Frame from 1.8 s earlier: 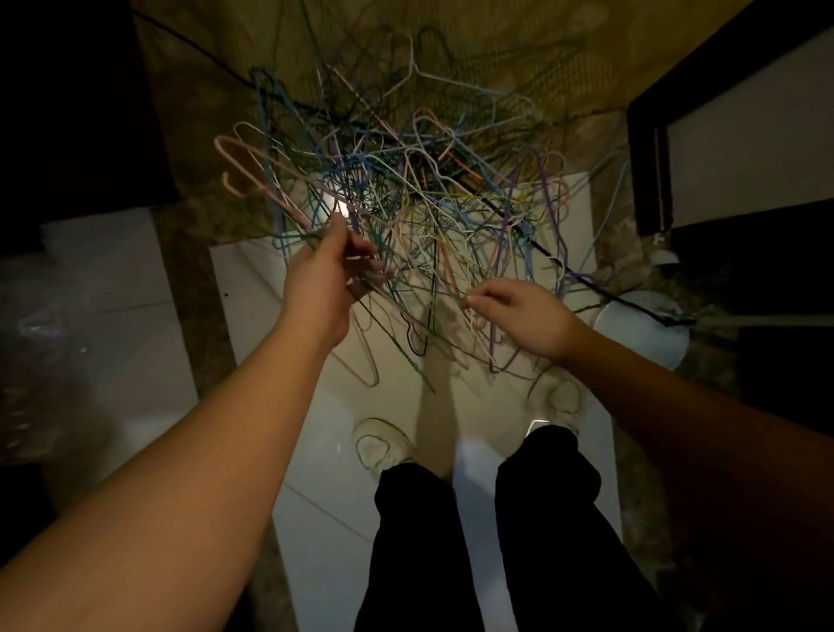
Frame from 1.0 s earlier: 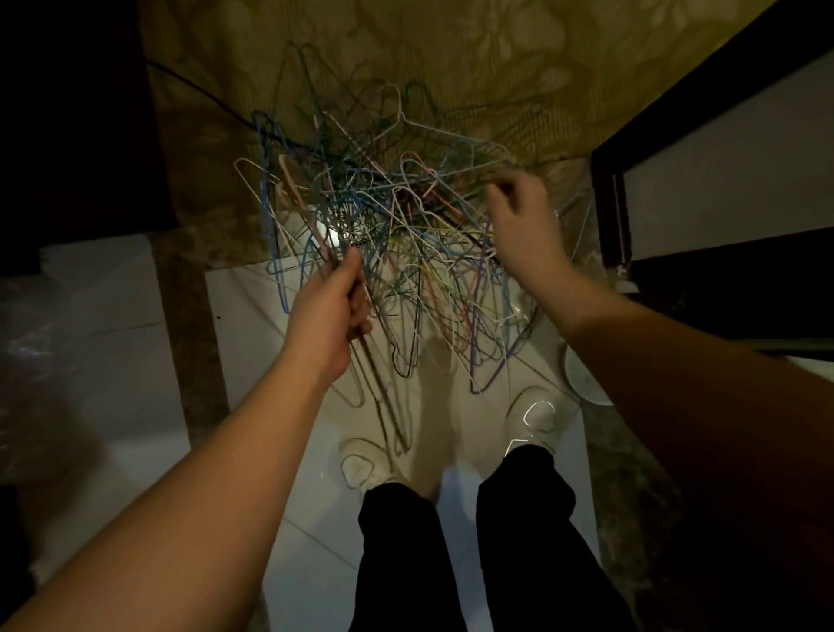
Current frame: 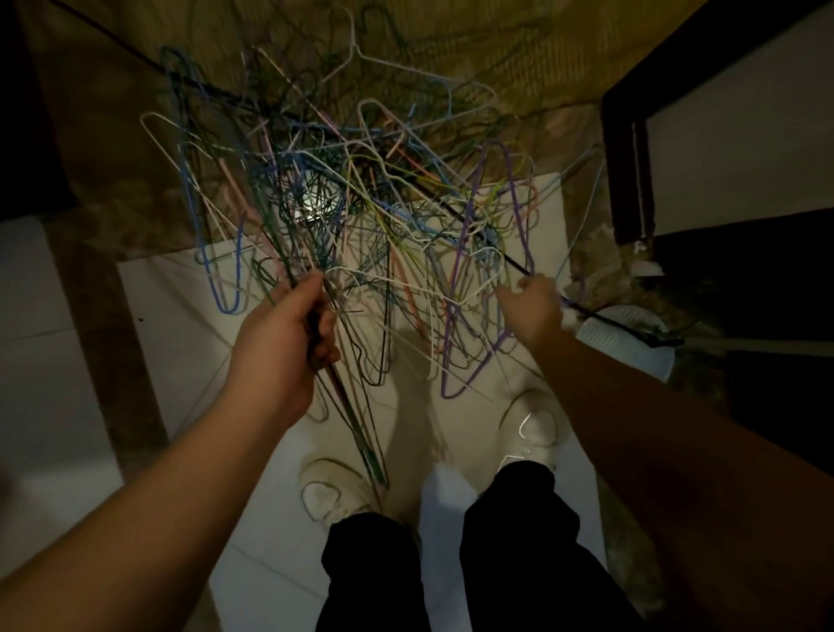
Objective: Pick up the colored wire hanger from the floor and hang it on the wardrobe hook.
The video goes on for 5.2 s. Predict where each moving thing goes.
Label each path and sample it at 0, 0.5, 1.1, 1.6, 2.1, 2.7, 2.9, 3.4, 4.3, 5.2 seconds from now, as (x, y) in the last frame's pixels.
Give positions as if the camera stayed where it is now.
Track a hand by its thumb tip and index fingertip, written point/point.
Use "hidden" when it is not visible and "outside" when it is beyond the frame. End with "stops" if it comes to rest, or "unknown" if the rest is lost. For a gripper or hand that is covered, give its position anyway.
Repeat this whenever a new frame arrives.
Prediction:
bunch of pink and green wire hangers: (319, 341) (325, 340) (298, 404) outside hidden hidden hidden hidden hidden hidden
purple hanger: (485, 261) (485, 261) (475, 299) (558, 310) (353, 532) outside outside hidden hidden outside
white wire hanger: (424, 300) (424, 300) (465, 268) (541, 311) hidden outside outside hidden hidden hidden
white wire hanger: hidden hidden hidden hidden hidden hidden hidden hidden (141, 168) (214, 211)
left hand: (319, 274)/(321, 298) (330, 281)/(334, 304) (294, 314)/(296, 350) outside unknown
right hand: (498, 284)/(511, 290) (469, 321)/(526, 302) (514, 295)/(504, 316) (585, 138)/(527, 183) unknown

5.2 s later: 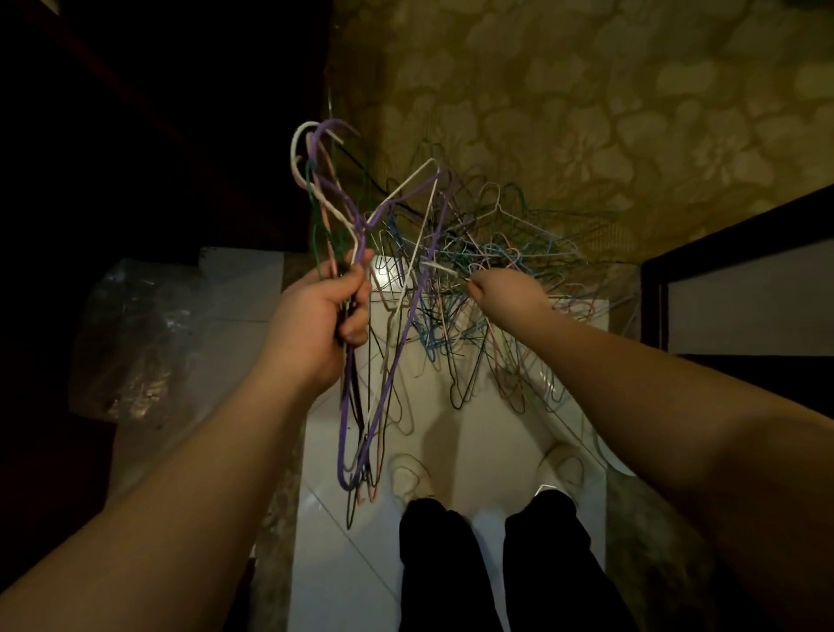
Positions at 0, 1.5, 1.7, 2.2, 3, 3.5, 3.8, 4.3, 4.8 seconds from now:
bunch of pink and green wire hangers: (349, 332) (330, 324) (331, 323) (267, 369) hidden hidden hidden hidden hidden
purple hanger: (384, 313) (348, 300) (353, 306) (297, 338) hidden hidden hidden hidden hidden
white wire hanger: (380, 300) (342, 294) (346, 300) (288, 326) hidden hidden hidden hidden hidden
white wire hanger: (489, 293) (518, 343) (521, 350) (524, 339) outside hidden hidden hidden hidden
thin dark green wire hanger: (354, 306) (331, 294) (332, 300) (267, 342) hidden hidden hidden hidden hidden
left hand: (359, 274)/(378, 260) (323, 273)/(335, 256) (323, 273)/(335, 256) (253, 289)/(275, 270) unknown
right hand: (470, 280)/(478, 292) (488, 309)/(505, 328) (493, 303)/(503, 324) (538, 285)/(549, 332) unknown

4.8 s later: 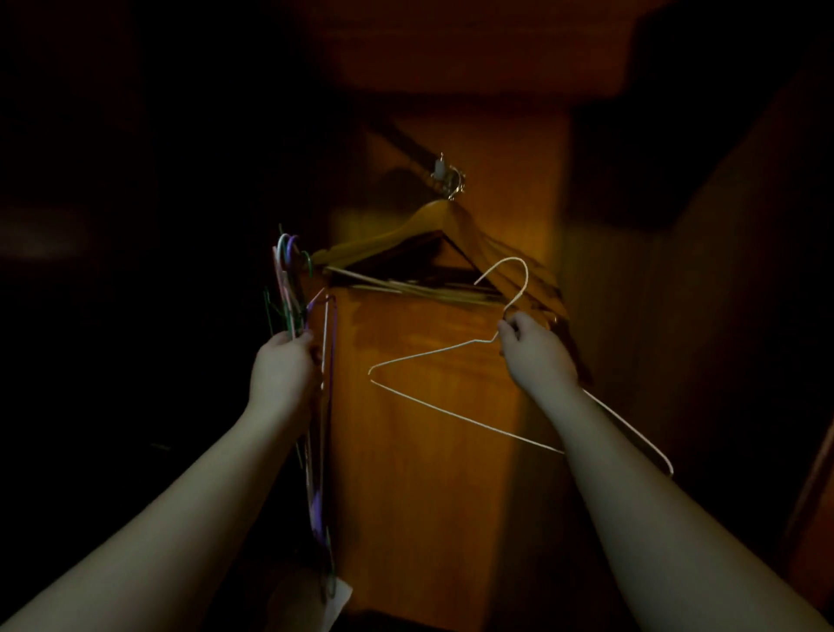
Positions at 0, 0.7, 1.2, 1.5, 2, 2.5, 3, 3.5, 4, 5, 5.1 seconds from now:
bunch of pink and green wire hangers: (306, 410) (298, 358) (292, 366) (290, 375) (282, 391) (270, 459) (274, 489) (286, 498) (285, 501) (298, 501) (294, 491)
purple hanger: (315, 404) (306, 355) (298, 367) (295, 377) (285, 393) (277, 443) (298, 468) (331, 473) (442, 457) (476, 498) (483, 466)
white wire hanger: (310, 404) (305, 359) (299, 371) (296, 381) (287, 397) (278, 447) (297, 471) (322, 476) (301, 484) (316, 472) (301, 480)
white wire hanger: (515, 391) (470, 261) (453, 276) (454, 279) (446, 277) (432, 277) stops
left hand: (310, 331)/(324, 332) (302, 288)/(311, 297) (295, 303)/(307, 308) (292, 310)/(306, 315) (289, 326)/(297, 333) (281, 374)/(296, 376) (302, 412)/(315, 418) (317, 425)/(330, 434) (317, 432)/(329, 439) (316, 416)/(333, 425) (311, 408)/(330, 420)
right hand: (501, 320)/(500, 333) (469, 194)/(469, 208) (445, 211)/(455, 226) (444, 213)/(453, 219) (441, 220)/(453, 221) (330, 373)/(331, 385) (306, 393)/(311, 407) (333, 412)/(328, 428) (408, 417)/(404, 426) (470, 424)/(468, 446) (491, 412)/(492, 434)

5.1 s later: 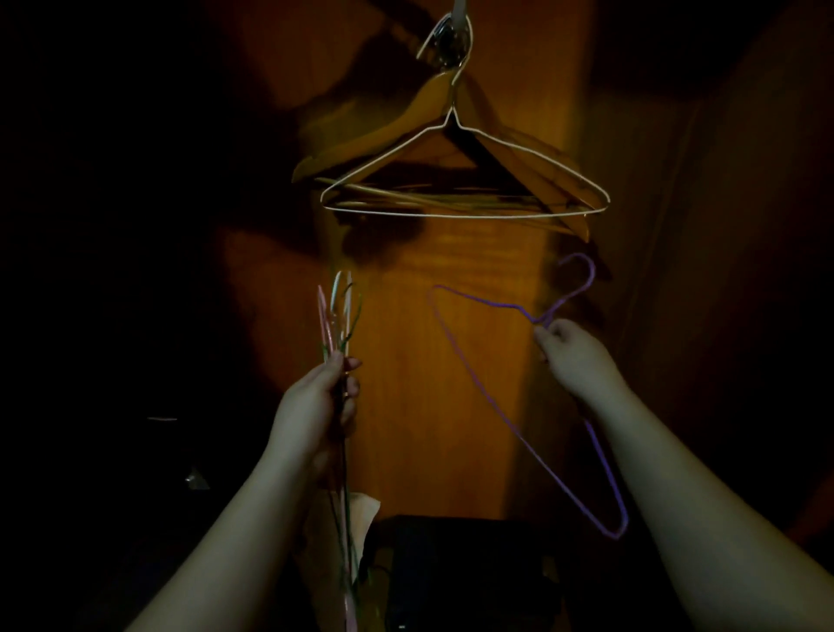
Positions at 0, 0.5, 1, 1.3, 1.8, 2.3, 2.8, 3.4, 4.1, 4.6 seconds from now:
bunch of pink and green wire hangers: (339, 443) (328, 408) (312, 362) (311, 349) (309, 348) (320, 353) (324, 403) (345, 465) (339, 470) (316, 467)
purple hanger: (541, 384) (499, 302) (470, 178) (441, 149) (448, 175) (450, 173) stops
white wire hanger: (344, 430) (327, 395) (310, 347) (311, 340) (309, 339) (319, 343) (324, 382) (359, 450) (410, 452) (431, 483)
thin dark green wire hanger: hidden hidden hidden hidden hidden hidden hidden (363, 470) (367, 455) (346, 444)
left hand: (338, 351)/(361, 361) (311, 309)/(334, 322) (286, 256)/(314, 271) (287, 255)/(313, 271) (287, 256)/(315, 274) (298, 257)/(327, 276) (304, 287)/(336, 301) (362, 372)/(378, 370) (362, 385)/(380, 394) (325, 365)/(343, 374)
right hand: (537, 326)/(539, 350) (524, 224)/(520, 256) (519, 83)/(509, 121) (477, 52)/(470, 91) (463, 91)/(474, 116) (456, 85)/(478, 104) (457, 117)/(464, 130) (379, 365)/(371, 379) (380, 364)/(381, 382) (401, 407)/(401, 421)

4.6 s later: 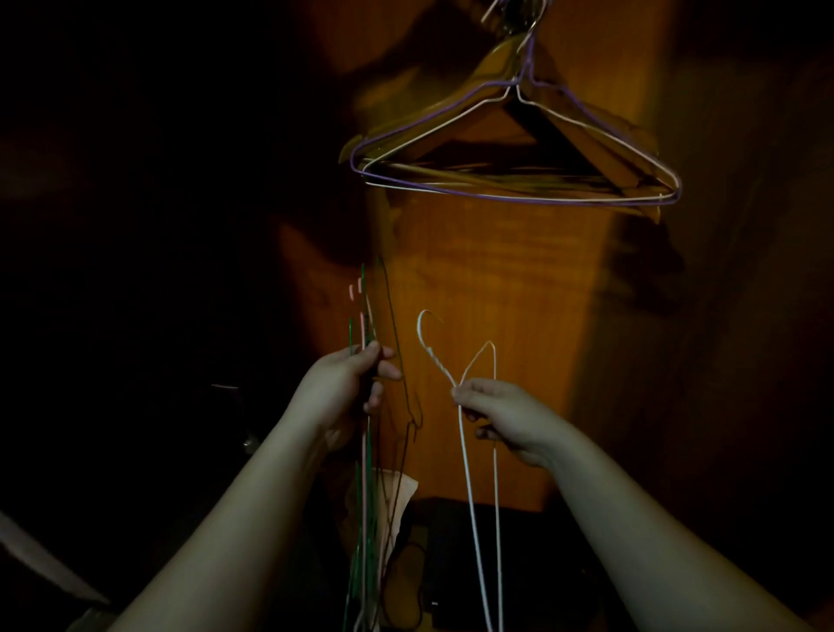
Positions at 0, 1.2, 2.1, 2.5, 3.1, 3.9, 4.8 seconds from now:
bunch of pink and green wire hangers: (365, 443) (369, 343) (369, 334) (366, 334) (366, 361) (366, 454) (371, 471)
white wire hanger: (480, 469) (542, 210) (518, 149) (527, 147) (518, 148) stops
thin dark green wire hanger: (395, 424) hidden hidden hidden (383, 361) (415, 412) (486, 405)
left hand: (377, 344)/(393, 353) (365, 247)/(380, 257) (366, 241)/(381, 251) (365, 245)/(380, 255) (366, 261)/(382, 269) (394, 362)/(410, 367) (374, 395)/(391, 396)
right hand: (450, 390)/(449, 404) (579, 127)/(573, 153) (536, 55)/(538, 88) (538, 54)/(548, 73) (536, 58)/(558, 64) (430, 353)/(418, 372) (499, 332)/(486, 338)

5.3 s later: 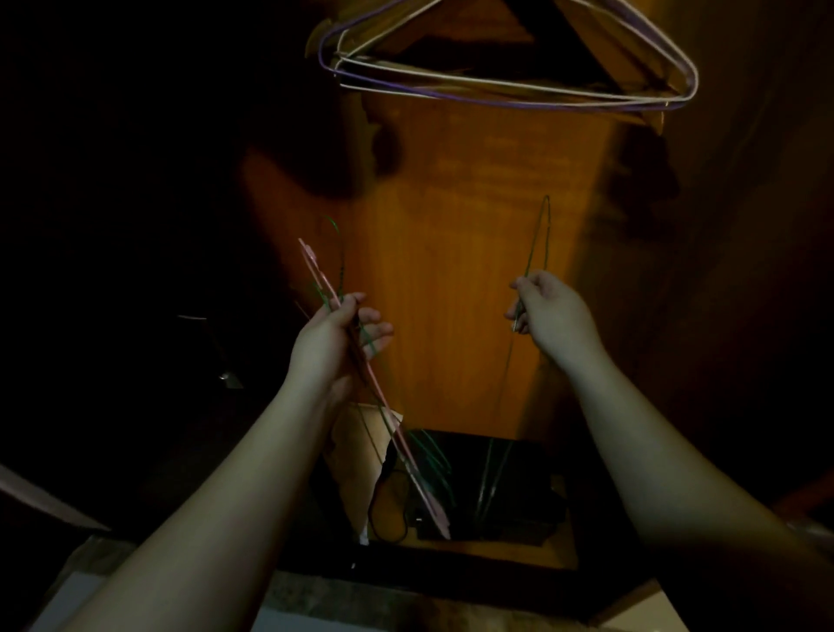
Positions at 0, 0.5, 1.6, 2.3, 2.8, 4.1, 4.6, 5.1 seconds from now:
bunch of pink and green wire hangers: (371, 384) (372, 417) (356, 402) (366, 403) (355, 364) (349, 200) (349, 208) (351, 253)
thin dark green wire hanger: (519, 345) (545, 324) (471, 340) (493, 307) (527, 253) (526, 20) (522, 26) (510, 31)
left hand: (351, 297)/(368, 293) (388, 342)/(399, 352) (379, 354)/(388, 364) (366, 330)/(387, 353) (350, 284)/(369, 297) (322, 61)/(344, 76) (319, 64)/(344, 84) (321, 97)/(346, 107)
right hand: (519, 277)/(508, 286) (581, 261)/(567, 259) (490, 320)/(486, 337) (498, 296)/(487, 293) (549, 196)/(550, 208) outside outside outside

